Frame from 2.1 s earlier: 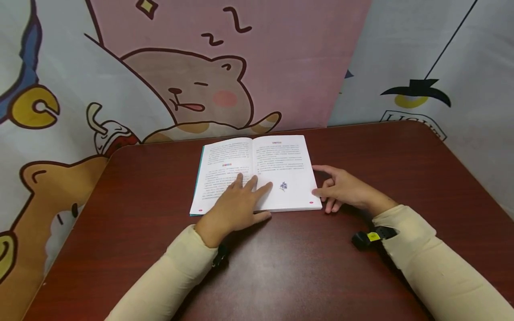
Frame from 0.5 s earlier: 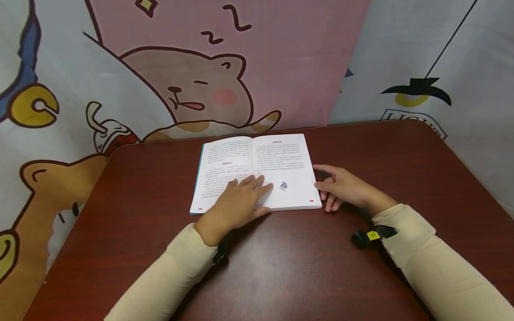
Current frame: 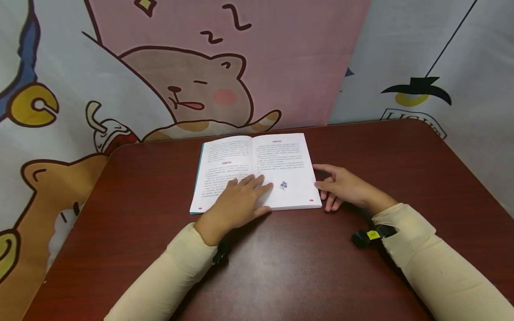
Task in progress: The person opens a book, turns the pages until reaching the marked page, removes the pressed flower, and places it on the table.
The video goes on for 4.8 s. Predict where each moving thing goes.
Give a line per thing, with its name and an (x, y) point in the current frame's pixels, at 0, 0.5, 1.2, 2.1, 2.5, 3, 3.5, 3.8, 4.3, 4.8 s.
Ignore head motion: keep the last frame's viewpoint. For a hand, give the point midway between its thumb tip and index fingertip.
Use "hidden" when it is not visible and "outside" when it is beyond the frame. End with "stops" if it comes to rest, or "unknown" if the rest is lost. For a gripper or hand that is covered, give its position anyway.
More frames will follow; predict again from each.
left hand: (277, 197) (277, 196) (275, 194) (275, 191) (275, 187) (278, 179) (275, 182) (277, 187) (275, 185) (271, 183)

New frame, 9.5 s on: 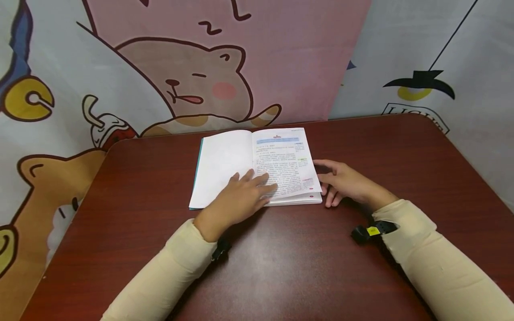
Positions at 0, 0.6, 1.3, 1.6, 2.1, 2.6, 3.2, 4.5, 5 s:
left hand: (278, 194) (281, 186) (281, 185) (279, 183) (279, 177) (273, 171) (268, 171) stops

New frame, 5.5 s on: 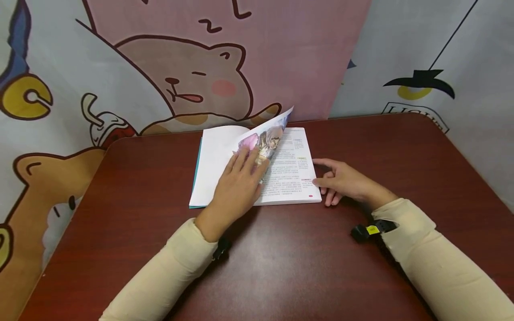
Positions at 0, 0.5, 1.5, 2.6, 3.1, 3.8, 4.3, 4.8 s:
left hand: (269, 172) (268, 174) (268, 181) (279, 190) stops

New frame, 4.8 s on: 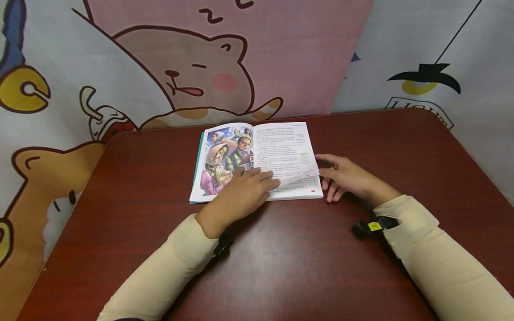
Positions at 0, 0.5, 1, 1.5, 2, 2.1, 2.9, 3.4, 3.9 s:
left hand: (280, 188) (280, 186) (280, 176) (283, 170) (281, 175) (281, 177) (280, 175) (276, 170) (272, 170)

